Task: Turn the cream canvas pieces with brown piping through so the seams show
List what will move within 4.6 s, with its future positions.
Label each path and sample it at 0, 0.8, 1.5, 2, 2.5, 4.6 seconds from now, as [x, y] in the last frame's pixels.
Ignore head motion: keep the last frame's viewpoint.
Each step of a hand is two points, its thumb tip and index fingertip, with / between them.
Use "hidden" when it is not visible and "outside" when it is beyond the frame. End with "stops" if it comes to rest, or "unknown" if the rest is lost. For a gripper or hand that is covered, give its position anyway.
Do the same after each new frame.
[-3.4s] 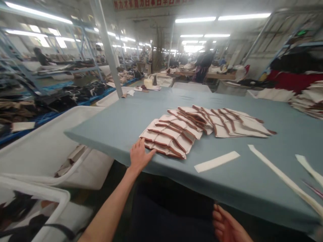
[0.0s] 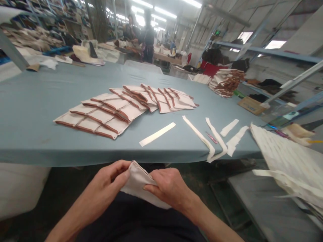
cream canvas pouch with brown piping: [140, 184] [137, 204] [134, 207] [126, 201] [121, 204] [129, 221]
left hand: [131, 173]/[136, 176] [128, 194]/[129, 203] [135, 186]/[129, 199] [131, 184]/[125, 205] [122, 183]/[122, 196] [92, 218]/[117, 198]
right hand: [140, 187]/[153, 186] [125, 201]/[137, 191] [132, 185]/[138, 188] [127, 196]/[131, 189] [129, 201]/[128, 190] [109, 196]/[128, 202]

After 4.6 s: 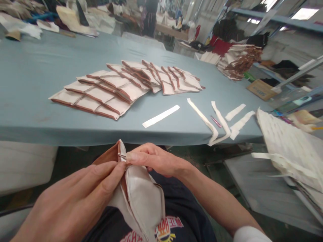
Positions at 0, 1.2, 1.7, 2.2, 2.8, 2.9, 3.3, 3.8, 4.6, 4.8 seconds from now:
cream canvas pouch with brown piping: [136, 192] [134, 201] [134, 200] [136, 185] [139, 180] [139, 180] [139, 183] [130, 182] [141, 192] [143, 189]
left hand: [99, 188]/[123, 172] [118, 172]/[109, 190] [125, 164]/[110, 180] [128, 155]/[122, 177] [130, 160]/[117, 181] [130, 167]/[118, 185] [132, 175]/[113, 195] [93, 166]/[85, 187] [132, 162]/[129, 180] [134, 161]/[130, 179]
right hand: [115, 168]/[135, 175] [132, 170]/[138, 176] [125, 177]/[134, 180] [130, 165]/[136, 168] [139, 165]/[143, 163] [140, 165]/[144, 166] [134, 170]/[142, 168] [143, 162]/[145, 160] [135, 180]/[146, 166] [134, 182]/[147, 163]

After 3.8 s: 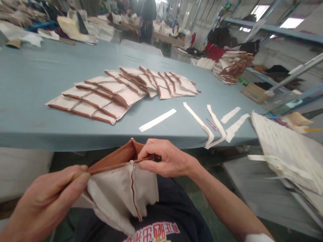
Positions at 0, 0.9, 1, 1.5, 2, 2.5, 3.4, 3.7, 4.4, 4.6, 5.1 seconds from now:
cream canvas pouch with brown piping: [124, 188] [134, 197] [135, 195] [138, 193] [132, 190] [135, 192] [135, 191] [134, 191] [127, 196] [128, 196] [127, 186]
left hand: [86, 172]/[78, 194] [126, 167]/[122, 186] [128, 166]/[124, 185] [129, 162]/[127, 181] [125, 166]/[127, 180] [130, 171]/[121, 185] [122, 170]/[118, 181] [124, 167]/[121, 178] [118, 178]/[109, 193] [113, 177]/[112, 183] [119, 164]/[118, 176]
right hand: [137, 167]/[139, 165] [127, 186]/[139, 171] [125, 188]/[140, 169] [130, 178]/[140, 168] [135, 167]/[137, 167] [128, 176]/[137, 171] [135, 169]/[133, 167] [131, 163]/[129, 167] [126, 174]/[125, 176] [123, 171]/[122, 174] [127, 169]/[129, 168]

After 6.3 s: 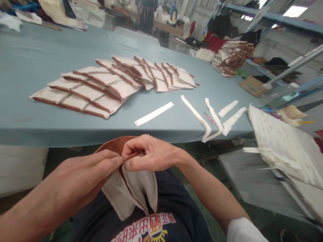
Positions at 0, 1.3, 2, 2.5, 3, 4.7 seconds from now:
cream canvas pouch with brown piping: [130, 185] [121, 186] [125, 185] [139, 185] [145, 183] [122, 181]
right hand: [125, 168]/[128, 166] [133, 165]/[130, 168] [138, 171]/[144, 161] [136, 177]/[154, 161] [136, 164]/[149, 156] [147, 137]/[137, 141]

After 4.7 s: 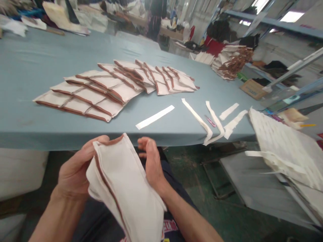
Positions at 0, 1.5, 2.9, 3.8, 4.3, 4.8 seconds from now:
cream canvas pouch with brown piping: [125, 187] [105, 174] [130, 185] [123, 188] [129, 184] [132, 184]
left hand: [103, 147]/[104, 148] [113, 122]/[115, 133] [124, 168]/[128, 177] [120, 170]/[122, 174] [120, 172]/[123, 177] [123, 171]/[129, 167]
right hand: [150, 140]/[139, 144] [111, 168]/[119, 162] [127, 162]/[137, 165] [126, 168]/[127, 173] [132, 167]/[129, 174] [133, 169]/[135, 174]

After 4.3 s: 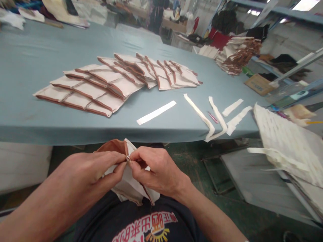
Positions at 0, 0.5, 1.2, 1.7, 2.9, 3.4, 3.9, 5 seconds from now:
left hand: [120, 167]/[124, 173] [124, 167]/[130, 162] [120, 171]/[122, 181] [119, 164]/[122, 169] [131, 161]/[130, 174] [129, 160]/[125, 172] [123, 165]/[122, 178] [129, 171]/[128, 179]
right hand: [132, 162]/[130, 169] [133, 164]/[136, 169] [130, 170]/[131, 177] [131, 165]/[133, 171] [130, 166]/[139, 163] [134, 161]/[138, 161] [119, 177]/[134, 166] [121, 177]/[135, 172]

